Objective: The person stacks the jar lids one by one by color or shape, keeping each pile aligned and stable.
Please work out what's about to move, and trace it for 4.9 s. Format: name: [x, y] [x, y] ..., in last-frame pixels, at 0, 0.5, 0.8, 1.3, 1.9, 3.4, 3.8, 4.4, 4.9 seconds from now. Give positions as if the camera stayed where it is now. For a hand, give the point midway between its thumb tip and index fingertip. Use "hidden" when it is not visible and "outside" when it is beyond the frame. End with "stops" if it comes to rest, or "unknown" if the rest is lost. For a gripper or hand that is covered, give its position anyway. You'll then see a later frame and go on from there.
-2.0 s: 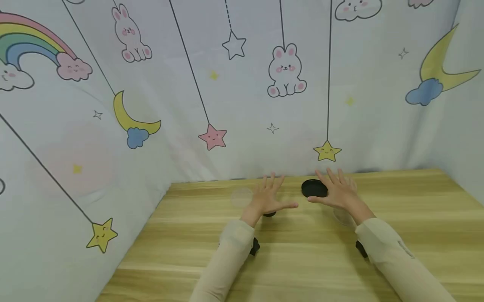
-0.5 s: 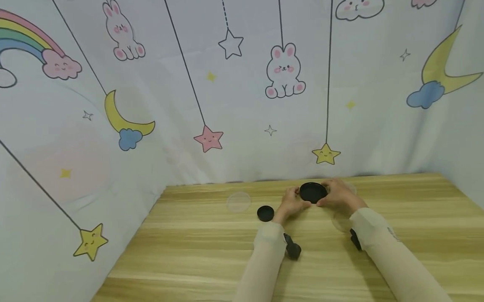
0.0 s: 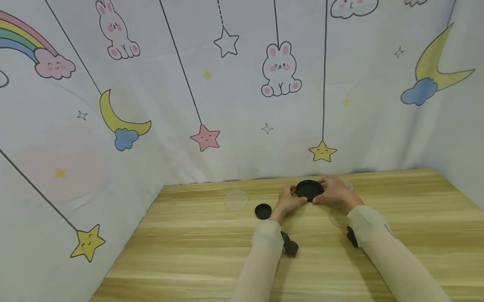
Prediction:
large black lid: [309, 190] [305, 185] [301, 188] [296, 200] [276, 213] [268, 225] [262, 223] stops
left hand: [296, 191] [293, 189] [289, 190] [282, 200] [265, 215] [256, 223] [251, 220] [247, 217] [244, 203]
right hand: [309, 190] [305, 185] [302, 186] [298, 196] [278, 209] [269, 221] [266, 220] [268, 214] [278, 198]

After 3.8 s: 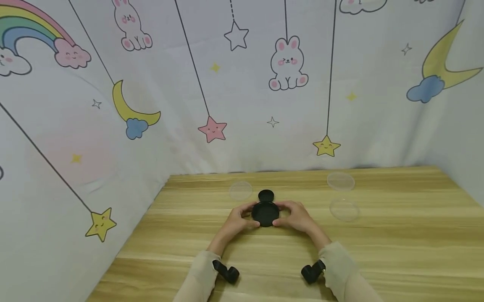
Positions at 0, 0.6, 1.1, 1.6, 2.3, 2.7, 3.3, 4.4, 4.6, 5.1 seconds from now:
small black lid: [265, 196] [265, 196] [265, 196] [265, 196] [263, 193] [263, 191] [263, 189] [261, 205] [262, 207] [262, 210]
left hand: [255, 211] [251, 208] [248, 194] [253, 194] [256, 194] [257, 191] [255, 189] [256, 204] [256, 207] [256, 209]
right hand: [269, 211] [271, 205] [281, 191] [272, 192] [269, 194] [269, 191] [268, 188] [265, 201] [266, 203] [265, 206]

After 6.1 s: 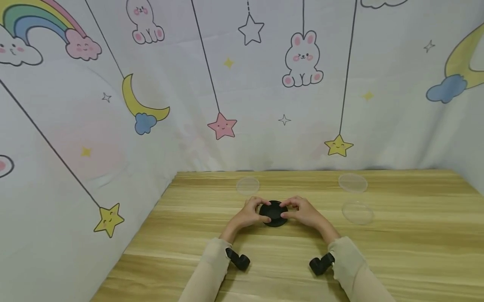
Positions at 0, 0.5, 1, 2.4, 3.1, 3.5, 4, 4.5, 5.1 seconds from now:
frosted translucent lid: [247, 185] [247, 185] [247, 185] [248, 186] [256, 165] [275, 160] [306, 177] [318, 196] [328, 203]
left hand: [267, 212] [267, 211] [261, 197] [239, 188] [244, 167] [264, 162] [294, 178] [306, 196] [316, 201]
right hand: [276, 209] [276, 209] [278, 191] [254, 183] [262, 163] [281, 155] [313, 170] [325, 191] [337, 198]

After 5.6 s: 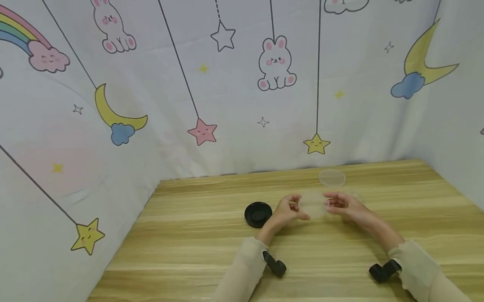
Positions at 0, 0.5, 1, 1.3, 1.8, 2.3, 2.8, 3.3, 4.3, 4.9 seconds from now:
left hand: [300, 204] [301, 209] [301, 211] [302, 211] [301, 208] [316, 177] [316, 169] [319, 182] [317, 174] [309, 173]
right hand: [319, 199] [320, 205] [319, 209] [320, 209] [323, 203] [335, 175] [338, 173] [334, 179] [330, 174] [328, 174]

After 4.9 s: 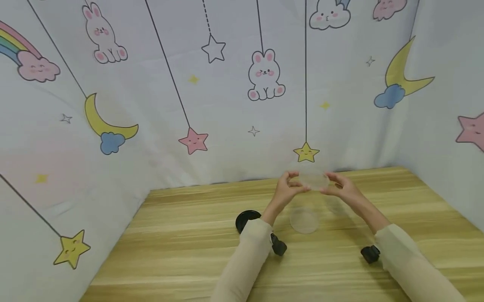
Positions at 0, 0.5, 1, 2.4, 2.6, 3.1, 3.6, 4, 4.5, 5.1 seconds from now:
frosted translucent lid: [314, 180] [310, 191] [304, 202] [303, 216] stops
left hand: [299, 179] [296, 190] [292, 198] [295, 215] [295, 216] [295, 216] [294, 216] [294, 214] [295, 206] [330, 198]
right hand: [317, 180] [313, 191] [309, 200] [305, 215] [305, 215] [306, 215] [306, 215] [306, 214] [309, 200] [343, 183]

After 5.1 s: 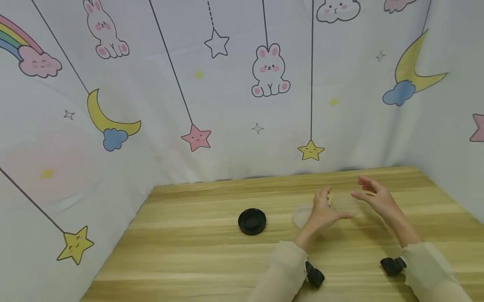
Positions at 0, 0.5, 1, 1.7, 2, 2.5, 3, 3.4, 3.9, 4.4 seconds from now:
clear plastic lid: [346, 204] [346, 204] [346, 204] [348, 207] [350, 208] [354, 210] [343, 197] [315, 199] [308, 208] [308, 213]
left hand: [335, 198] [346, 203] [341, 204] [339, 208] [342, 209] [349, 209] [337, 196] [309, 197] [300, 205] [299, 210]
right hand: [348, 182] [350, 193] [348, 200] [348, 205] [349, 205] [351, 207] [342, 195] [314, 198] [304, 205] [303, 210]

